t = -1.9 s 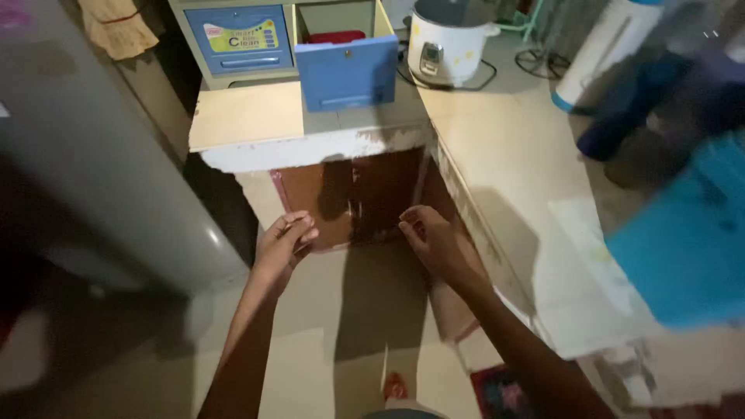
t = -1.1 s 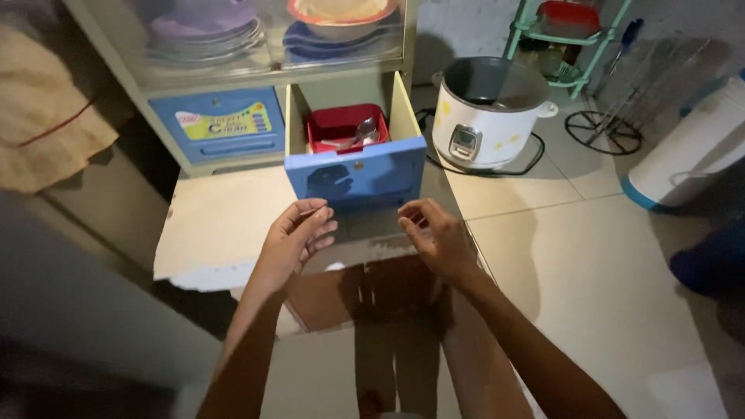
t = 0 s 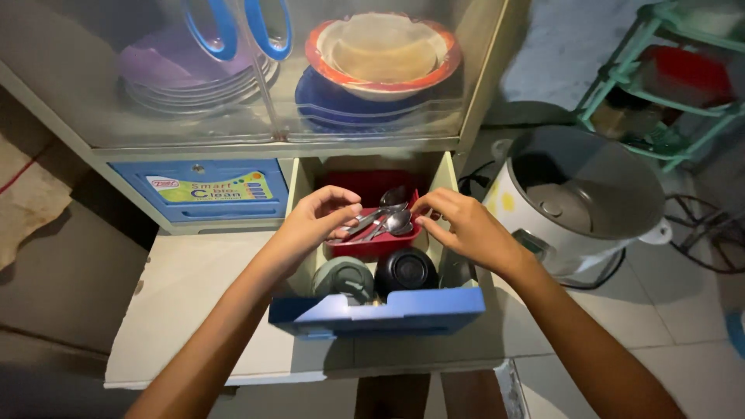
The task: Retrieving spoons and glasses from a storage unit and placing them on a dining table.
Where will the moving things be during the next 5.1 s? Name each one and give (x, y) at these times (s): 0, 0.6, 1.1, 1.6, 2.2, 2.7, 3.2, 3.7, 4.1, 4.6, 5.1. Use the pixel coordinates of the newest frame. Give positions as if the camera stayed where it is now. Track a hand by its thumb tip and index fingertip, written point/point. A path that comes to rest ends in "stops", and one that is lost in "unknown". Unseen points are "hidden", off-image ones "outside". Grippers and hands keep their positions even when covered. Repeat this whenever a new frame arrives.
metal spoon with rounded handle: hidden hidden hidden hidden (384, 195) (379, 191) (370, 183) (386, 188) (431, 189) (535, 202) (672, 347)
left hand: (356, 209)/(356, 203) (371, 182)/(368, 179) (382, 212)/(375, 203) (379, 200)/(380, 200) (374, 202)/(372, 198) (371, 208)/(364, 197) (369, 200)/(354, 201) (388, 207)/(384, 214) (436, 211)/(433, 214) (530, 233)/(525, 237) (614, 310)/(621, 315)
right hand: (419, 224)/(418, 211) (407, 176)/(405, 163) (411, 177)/(413, 163) (408, 176)/(411, 161) (409, 179)/(411, 163) (407, 179)/(409, 165) (407, 173)/(408, 163) (436, 186)/(432, 181) (451, 193)/(444, 193) (530, 211)/(522, 218) (661, 345)/(643, 349)

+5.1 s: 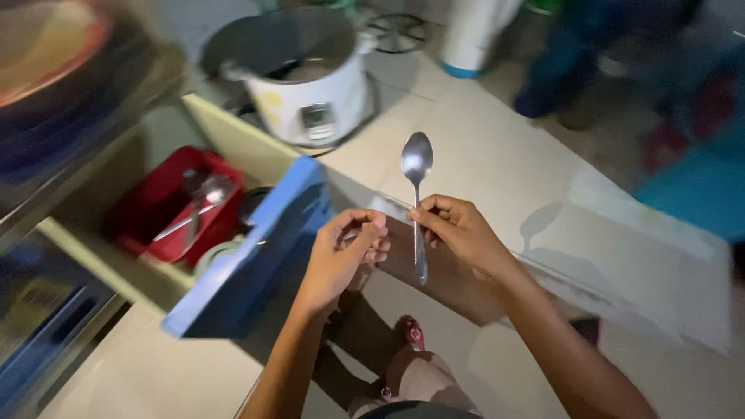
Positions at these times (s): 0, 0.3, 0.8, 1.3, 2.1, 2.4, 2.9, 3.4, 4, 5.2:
metal spoon with rounded handle: (418, 207) (511, 251) (709, 395) outside hidden hidden hidden hidden hidden hidden
left hand: (375, 225)/(382, 220) (468, 246)/(471, 246) (651, 350)/(649, 353) outside outside unknown
right hand: (413, 213)/(411, 223) (507, 257)/(503, 268) (705, 398)/(686, 404) outside unknown

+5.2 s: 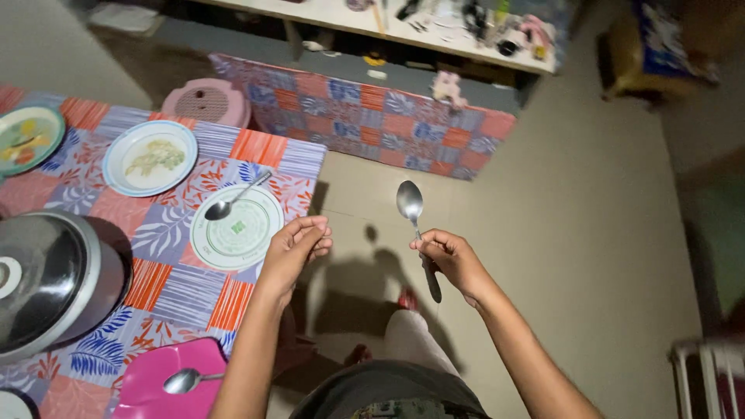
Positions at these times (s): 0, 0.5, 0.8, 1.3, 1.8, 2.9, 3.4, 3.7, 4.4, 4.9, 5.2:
metal spoon with rounded handle: (419, 239) (378, 128) (342, 83) (277, 43) (188, 42) (56, 135) (52, 183) (41, 201) (20, 207) stops
left hand: (320, 230)/(325, 221) (293, 145)/(296, 140) (265, 112)/(267, 113) (208, 92)/(209, 94) (153, 115)/(155, 118) (69, 168)/(72, 176) (80, 207)/(82, 212) (75, 226)/(78, 232) (69, 213)/(75, 221) (71, 211)/(79, 220) (77, 210)/(83, 218)
right hand: (421, 243)/(413, 252) (381, 129)/(379, 138) (346, 84)/(345, 91) (282, 46)/(282, 52) (195, 41)/(196, 51) (60, 129)/(66, 134) (55, 178)/(58, 178) (43, 195)/(42, 194) (21, 204)/(8, 197) (22, 206)/(9, 201) (24, 206)/(10, 202)

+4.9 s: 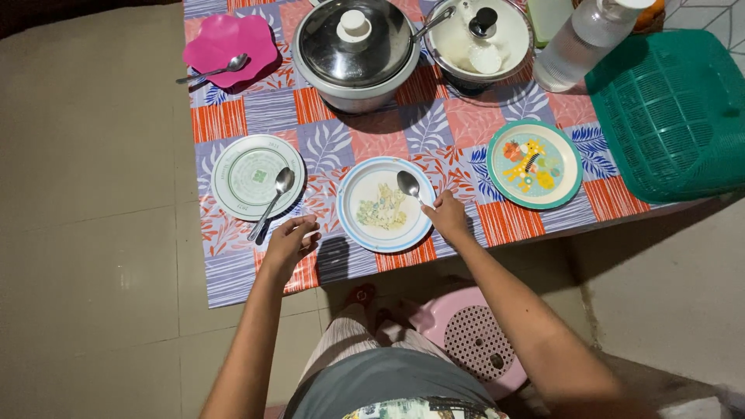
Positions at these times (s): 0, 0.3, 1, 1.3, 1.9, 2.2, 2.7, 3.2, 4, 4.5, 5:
metal spoon with rounded handle: (423, 205) (421, 203) (418, 193) (415, 190) (418, 191) (418, 191) (418, 191) (418, 191) (418, 191) hidden hidden
left hand: (310, 221)/(313, 221) (308, 225)/(312, 225) (309, 228)/(312, 227) (308, 226)/(311, 227) (302, 220)/(307, 221) (297, 219)/(298, 217) (246, 238)/(250, 236) (111, 329)/(121, 317) outside outside outside
right hand: (422, 207)/(438, 205) (420, 209)/(435, 205) (425, 198)/(422, 190) (423, 194)/(430, 186) (439, 187)/(446, 182) (452, 185)/(461, 180) (415, 182)/(423, 175) (281, 209)/(286, 199) (54, 166)/(59, 157) (23, 62)/(27, 53) outside

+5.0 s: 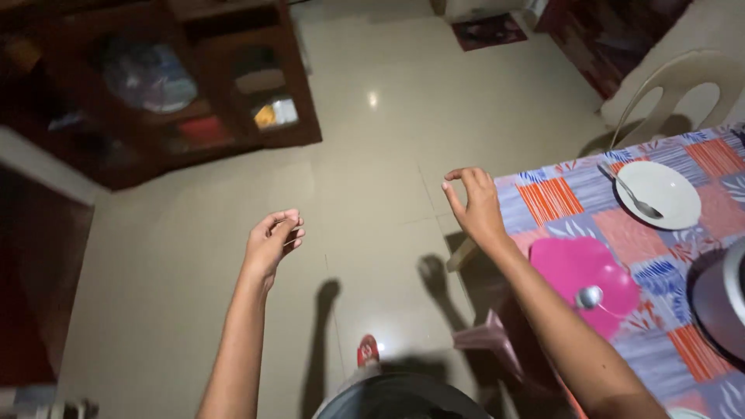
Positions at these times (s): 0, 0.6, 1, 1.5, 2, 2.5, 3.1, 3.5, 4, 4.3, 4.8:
left hand: (292, 218)/(296, 215) (349, 61)/(346, 49) outside outside outside outside outside outside outside outside outside
right hand: (446, 186)/(452, 178) (444, 63)/(453, 46) (449, 3)/outside outside outside outside outside outside outside outside outside

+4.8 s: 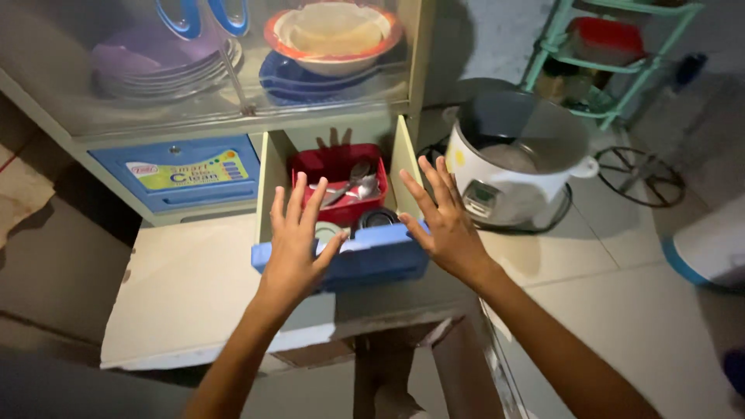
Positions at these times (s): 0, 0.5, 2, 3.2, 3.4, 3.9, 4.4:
metal spoon with squared handle: (346, 187) (346, 187) (321, 177) (356, 171) (414, 209) (594, 396) outside
left hand: (345, 237)/(324, 182) (312, 207)/(304, 176) (320, 194)/(320, 188) (362, 175)/(354, 181) (416, 210)/(410, 212) (588, 389)/(579, 385) outside
right hand: (401, 218)/(404, 173) (360, 190)/(347, 171) (332, 170)/(321, 157) (395, 191)/(388, 177) (444, 227)/(436, 215) outside/(588, 395) outside

